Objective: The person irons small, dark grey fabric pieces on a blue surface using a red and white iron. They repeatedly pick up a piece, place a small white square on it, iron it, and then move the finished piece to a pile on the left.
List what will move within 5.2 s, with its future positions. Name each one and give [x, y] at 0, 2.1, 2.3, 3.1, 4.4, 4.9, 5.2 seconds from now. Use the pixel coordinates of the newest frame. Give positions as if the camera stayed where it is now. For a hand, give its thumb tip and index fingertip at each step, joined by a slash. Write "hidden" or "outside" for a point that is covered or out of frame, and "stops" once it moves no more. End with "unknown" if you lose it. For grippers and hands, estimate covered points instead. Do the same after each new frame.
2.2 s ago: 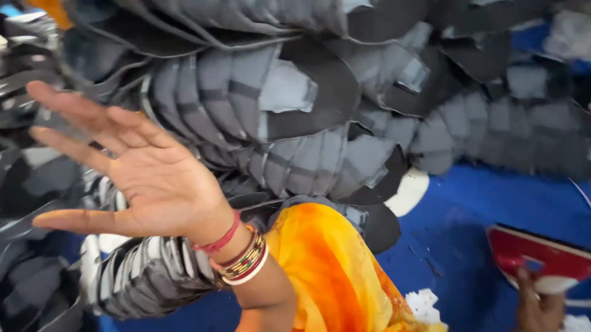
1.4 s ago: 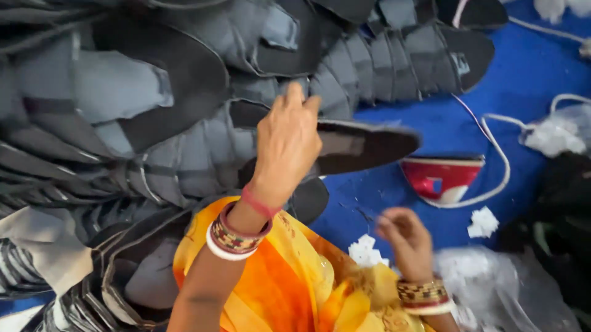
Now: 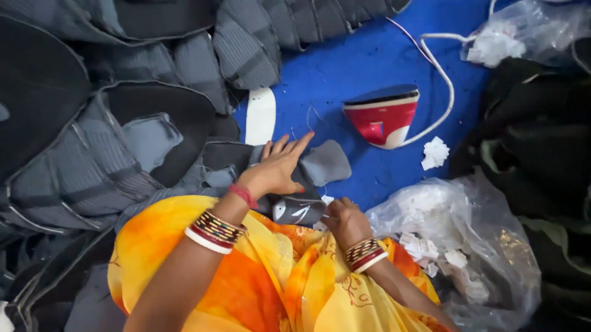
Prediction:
red and white iron: [382, 118] [382, 118] [382, 118] [382, 118] [375, 102] [333, 132] [329, 121]
dark grey fabric shoe upper: [300, 183] [279, 180] [279, 175] [287, 176] [288, 170] stops
left hand: [301, 192]/[308, 135] [287, 163]/[286, 164] [286, 161]/[285, 160] [307, 169]/[301, 159] [311, 167]/[313, 142] [312, 166]/[314, 138] [317, 172]/[300, 158]

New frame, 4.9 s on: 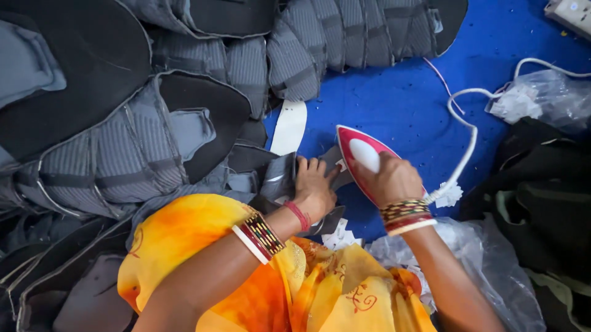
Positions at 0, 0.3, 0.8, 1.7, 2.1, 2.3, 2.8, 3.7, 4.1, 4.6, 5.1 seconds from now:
red and white iron: [371, 164] [366, 152] [351, 171] [351, 175] [355, 128] [393, 108] [400, 134] [409, 141] stops
dark grey fabric shoe upper: [305, 189] [305, 188] [305, 196] [302, 193] [307, 196] [282, 182] hidden hidden hidden hidden hidden
dark grey fabric shoe upper: [185, 134] [185, 134] [185, 134] [185, 134] [185, 134] [185, 134] [185, 134] [328, 126] [314, 186] [303, 185] [304, 188]
left hand: [332, 191]/[338, 163] [337, 197]/[321, 180] [331, 211]/[317, 163] [316, 208]/[295, 150] [315, 183]/[306, 147] [275, 158]/[280, 106] [132, 179]/[146, 156] [304, 111]/[305, 89] [360, 143]/[355, 122] [327, 200]/[334, 183] [327, 198]/[336, 172]
right hand: [353, 161]/[379, 163] [346, 147]/[370, 150] [335, 167]/[359, 166] [335, 171]/[355, 169] [349, 131]/[371, 127] [388, 131]/[396, 126] [390, 153]/[397, 142] [339, 185]/[356, 163] [296, 207]/[304, 162] [407, 237]/[402, 227] [411, 275]/[417, 270]

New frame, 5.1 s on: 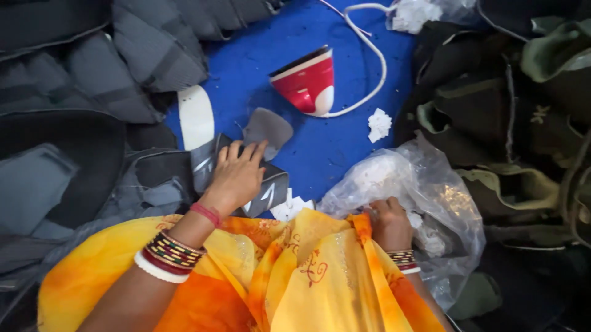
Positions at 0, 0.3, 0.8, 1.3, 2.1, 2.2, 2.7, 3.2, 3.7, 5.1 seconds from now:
red and white iron: [306, 83] [306, 83] [306, 83] [306, 83] [281, 104] [276, 113] [265, 93] [257, 112] [263, 116] [322, 86]
small white square label: hidden [376, 212] [300, 153] [262, 124] [262, 121] [262, 122] [262, 123] hidden hidden hidden
left hand: [263, 170]/[262, 141] [263, 169]/[251, 133] [269, 169]/[261, 141] [270, 170]/[262, 127] [276, 168]/[263, 124] [275, 167]/[263, 125] [264, 166]/[249, 136] [252, 186]/[210, 124] [260, 181]/[218, 120] [91, 115]/[90, 112]
right hand: [368, 212]/[372, 205] [382, 211]/[383, 206] [315, 154]/[313, 151] [274, 124]/[278, 120] [271, 104]/[294, 93] [264, 113]/[290, 102] [255, 94]/[279, 84] [248, 112]/[273, 103] [251, 112]/[277, 103] [317, 112]/[331, 92]

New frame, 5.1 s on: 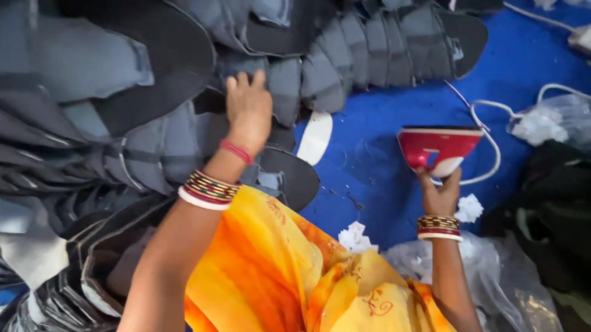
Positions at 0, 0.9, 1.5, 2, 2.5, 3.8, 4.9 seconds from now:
red and white iron: [439, 150] [449, 145] [449, 145] [449, 145] [449, 145] [444, 134] [389, 160]
dark grey fabric shoe upper: [217, 136] [360, 173] [345, 176] [344, 178] [345, 176] [340, 181] [336, 179]
small white square label: hidden hidden hidden hidden [374, 226] [383, 166] hidden
left hand: [263, 104]/[261, 101] [371, 182]/[390, 130] [355, 185]/[357, 178] [357, 183]/[357, 178] [357, 186]/[362, 174] [366, 197]/[377, 166] [366, 193]/[358, 184]
right hand: [423, 170]/[443, 158] [324, 210]/[327, 180] [392, 215]/[395, 210] [374, 226]/[376, 223] [382, 226]/[385, 224] [437, 148]/[445, 142] [379, 153]/[402, 160]

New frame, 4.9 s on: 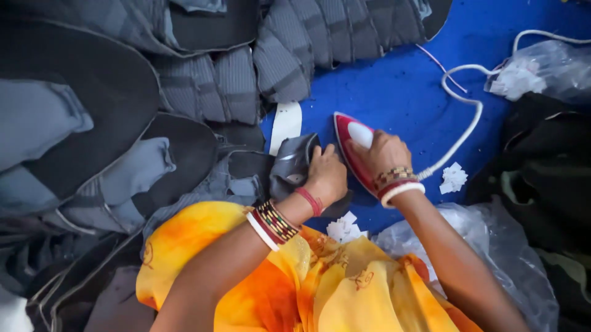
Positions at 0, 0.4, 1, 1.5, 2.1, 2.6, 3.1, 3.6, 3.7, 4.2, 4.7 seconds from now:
red and white iron: [360, 148] [363, 161] [404, 100] [413, 122] stops
dark grey fabric shoe upper: [309, 173] [309, 173] [327, 172] hidden hidden hidden hidden hidden hidden hidden hidden
dark grey fabric shoe upper: [51, 113] [51, 113] [51, 113] [51, 113] [33, 100] [289, 165] [308, 175] [319, 186] stops
left hand: [343, 183]/[334, 175] [344, 180]/[334, 172] [320, 147]/[331, 140] [134, 110]/[127, 68] [155, 124]/[112, 61] [267, 168]/[271, 165] [297, 135]/[293, 145] [328, 219]/[342, 198] [327, 218]/[342, 195] [333, 202]/[344, 181] [342, 201]/[346, 172]
right hand: [349, 141]/[375, 144] [350, 152]/[376, 153] [403, 112]/[411, 115] [403, 136]/[412, 124] [402, 141]/[407, 134] [455, 181]/[450, 178] [303, 204]/[328, 163] [391, 202]/[387, 188] [416, 230]/[414, 225] [434, 269]/[440, 268] [403, 205]/[396, 202]

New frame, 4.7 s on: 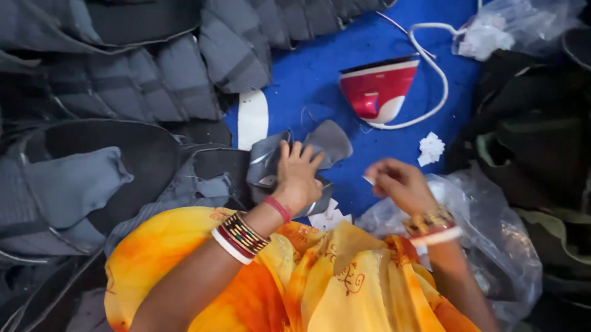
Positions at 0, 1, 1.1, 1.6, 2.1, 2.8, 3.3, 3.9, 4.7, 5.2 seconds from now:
red and white iron: [380, 91] [380, 91] [380, 91] [364, 109] [340, 111] [327, 126] [332, 118] [393, 95] [399, 103] [399, 103]
dark grey fabric shoe upper: [295, 168] [288, 168] [289, 168] [286, 169] [290, 165] [290, 171] [290, 182] hidden hidden hidden
dark grey fabric shoe upper: [78, 184] [78, 184] [78, 184] [78, 184] [78, 184] [78, 184] [78, 184] [78, 184] [221, 108] [301, 177]
small white square label: [369, 179] [325, 136] [324, 135] [325, 135] [328, 132] hidden hidden hidden hidden hidden
left hand: [319, 183]/[320, 153] [320, 179]/[319, 137] [320, 179]/[319, 138] [322, 178]/[320, 136] [324, 174]/[314, 151] [327, 174]/[307, 165] [307, 166]/[305, 165] outside [194, 92]/[194, 63] [328, 136]/[320, 97]
right hand: [380, 179]/[372, 176] [376, 157]/[379, 156] [377, 159]/[383, 150] [362, 98]/[376, 97] [328, 112]/[354, 108] [317, 123]/[341, 120] [324, 106]/[346, 104] [383, 114]/[393, 99] [390, 160]/[399, 154] [299, 188]/[297, 150]

